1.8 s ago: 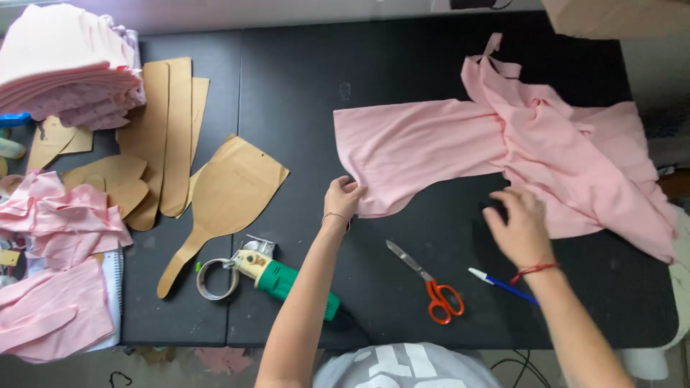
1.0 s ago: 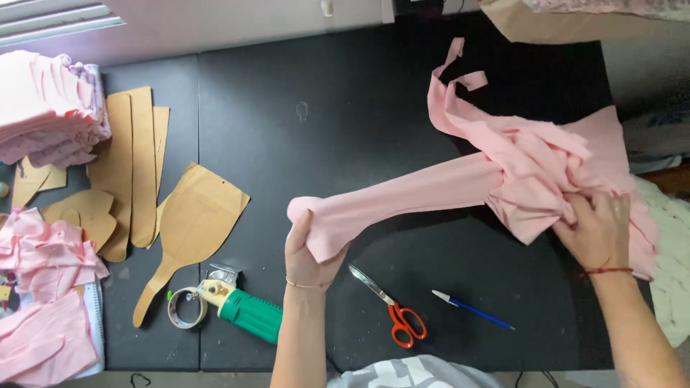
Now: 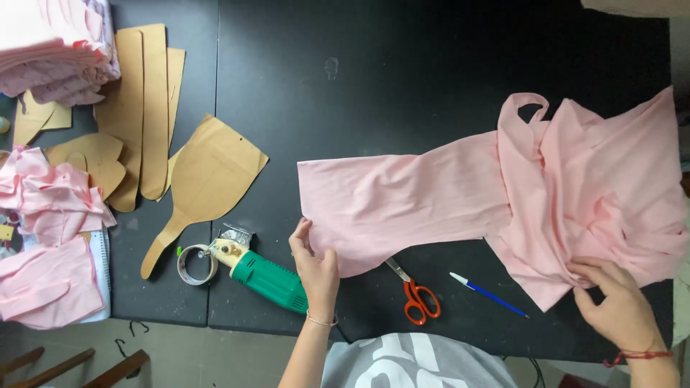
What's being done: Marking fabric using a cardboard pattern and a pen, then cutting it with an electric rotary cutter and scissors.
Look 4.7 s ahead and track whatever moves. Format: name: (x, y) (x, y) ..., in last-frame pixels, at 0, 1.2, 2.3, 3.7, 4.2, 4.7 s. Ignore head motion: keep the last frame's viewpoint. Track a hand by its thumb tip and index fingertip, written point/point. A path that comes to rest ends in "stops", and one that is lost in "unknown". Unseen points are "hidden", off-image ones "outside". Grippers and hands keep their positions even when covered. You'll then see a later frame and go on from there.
large pink fabric piece: (517, 199) (530, 223) (580, 221) (562, 305) (512, 206) (466, 193)
left hand: (325, 253)/(313, 222) (327, 171)/(326, 169) (310, 187)/(314, 186) (250, 299)/(264, 287) (293, 162)/(293, 161) (287, 165)/(280, 154)
right hand: (579, 281)/(568, 265) outside outside (673, 189)/(683, 176) (655, 133)/(655, 129) (563, 148)/(561, 148)

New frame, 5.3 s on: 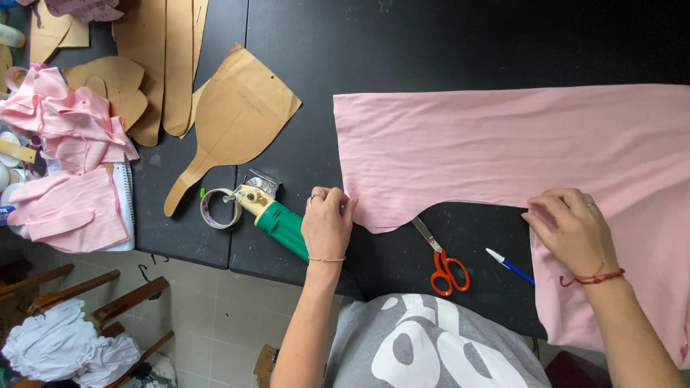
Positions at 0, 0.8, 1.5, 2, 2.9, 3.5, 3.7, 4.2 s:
large pink fabric piece: (534, 172) (530, 194) (524, 192) (532, 193) (571, 148) (520, 190) stops
left hand: (353, 201)/(343, 204) (355, 203)/(349, 205) (367, 217)/(366, 216) (353, 222)/(356, 218) (468, 143)/(475, 107) (450, 173)/(437, 135) (400, 173)/(375, 135) (263, 135)/(273, 98)
right hand: (528, 216)/(534, 205) (560, 197)/(552, 195) (570, 209)/(555, 194) (572, 217)/(558, 193) (452, 145)/(474, 103) (482, 176)/(504, 138) (497, 207)/(517, 171) (507, 270)/(511, 267)

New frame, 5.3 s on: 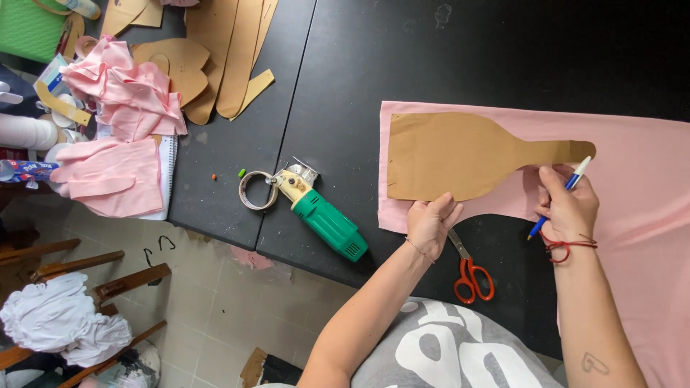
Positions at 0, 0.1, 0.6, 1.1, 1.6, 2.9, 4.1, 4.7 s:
blue pen with white cap: (561, 197) (559, 197) (607, 193) (597, 201) (667, 187) (427, 79) (571, 162) (683, 188)
left hand: (450, 193)/(444, 196) (448, 195)/(442, 204) (443, 185)/(462, 206) (460, 195)/(466, 161) (470, 196)/(466, 161) (453, 215)/(430, 166) (501, 160)/(508, 149) (556, 183)/(575, 179)
right hand: (543, 169)/(556, 170) (541, 165)/(558, 173) (590, 168)/(620, 180) (584, 177)/(610, 182) outside/(677, 169) (402, 103)/(403, 96) (544, 153)/(546, 149) (654, 172)/(654, 170)

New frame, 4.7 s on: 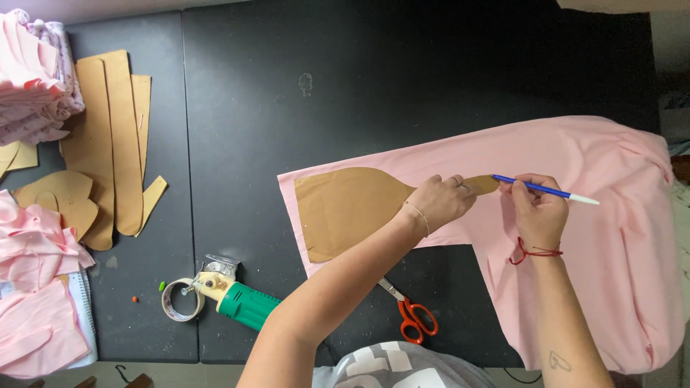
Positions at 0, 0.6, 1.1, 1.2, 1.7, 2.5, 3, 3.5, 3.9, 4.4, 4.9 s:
paddle-shaped cardboard pattern: (367, 205) (367, 205) (367, 205) (367, 205) (367, 205) (367, 205) (376, 203) (176, 196) (169, 193) stops
blue pen with white cap: (544, 190) (495, 231) (422, 245) (409, 247) (375, 255) (449, 224) (470, 274) stops
orange-handled scissors: (410, 310) (410, 310) (410, 310) (410, 310) (410, 310) (410, 310) (409, 312) (436, 317) (442, 329) stops
green electric rotary cutter: (243, 299) (243, 299) (243, 299) (243, 299) (243, 299) (243, 299) (243, 299) (243, 299) (237, 303) (308, 336) (365, 386)
left hand: (456, 202)/(470, 194) (431, 197)/(477, 193) (426, 207)/(480, 182) (422, 213)/(475, 187) (318, 241)/(319, 235) (326, 253)/(329, 243) (333, 261)/(341, 263) (174, 270)/(159, 248) (129, 266)/(121, 254) (129, 321)/(134, 313) (299, 303)/(284, 304)
right hand: (517, 181)/(517, 180) (489, 214)/(490, 213) (417, 228)/(416, 226) (406, 235)/(404, 232) (348, 266)/(346, 259) (419, 238)/(419, 243) (405, 332)/(405, 298) (449, 344)/(450, 337) (260, 336)/(246, 304) (306, 382)/(323, 334) outside/(371, 380)

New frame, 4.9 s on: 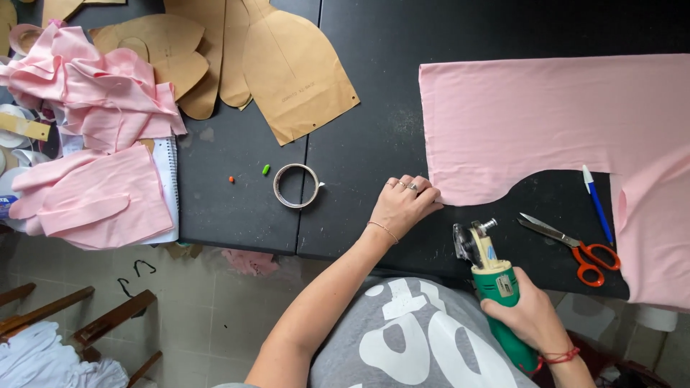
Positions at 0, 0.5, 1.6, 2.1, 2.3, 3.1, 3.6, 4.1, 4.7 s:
large pink fabric piece: (577, 129) (577, 129) (577, 129) (577, 129) (577, 129) (577, 129) (577, 129) (628, 146) (629, 142)
green electric rotary cutter: (497, 291) (473, 255) (452, 188) (452, 139) (451, 125) (445, 185) (481, 250) (524, 261) (532, 227)
narrow pink fabric strip: hidden hidden (421, 162) (421, 129) (420, 132) (246, 285) hidden hidden hidden
left hand: (445, 198)/(428, 197) (438, 190)/(427, 195) (418, 192)/(416, 193) (420, 192)/(412, 193) (421, 193)/(414, 194) (183, 311)/(188, 311) (343, 256)/(334, 265) (482, 192)/(485, 178) (492, 169)/(500, 170)
right hand: (484, 302)/(497, 288) (455, 248)/(471, 252) (421, 171)/(448, 179) (416, 119)/(443, 134) (418, 104)/(441, 121) (447, 184)/(432, 191) (465, 250)/(471, 244) (516, 246)/(515, 249) (526, 207)/(526, 215)

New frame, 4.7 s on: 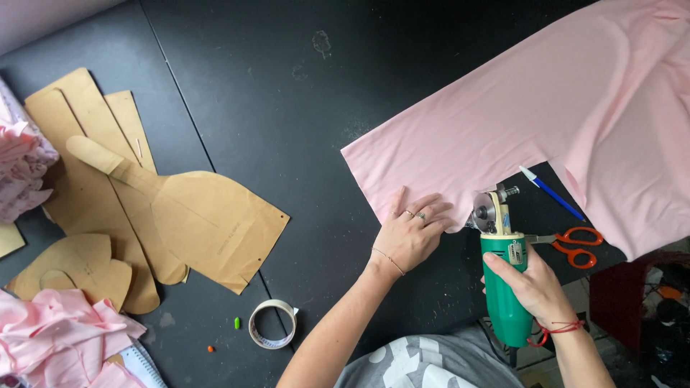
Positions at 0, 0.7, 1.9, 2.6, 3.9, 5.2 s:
large pink fabric piece: (550, 124) (547, 105) stops
green electric rotary cutter: (505, 266) (492, 220) (504, 169) (539, 152) (617, 140) (618, 73)
left hand: (440, 227)/(447, 226) (438, 216)/(444, 214) (435, 204)/(435, 201) (436, 208)/(433, 208) (448, 228)/(453, 208) (444, 226)/(443, 221)
right hand: (488, 255)/(494, 253) (481, 200)/(481, 209) (512, 138)/(494, 156) (545, 119)/(518, 150) (600, 125)/(603, 142) (612, 94)/(593, 74)

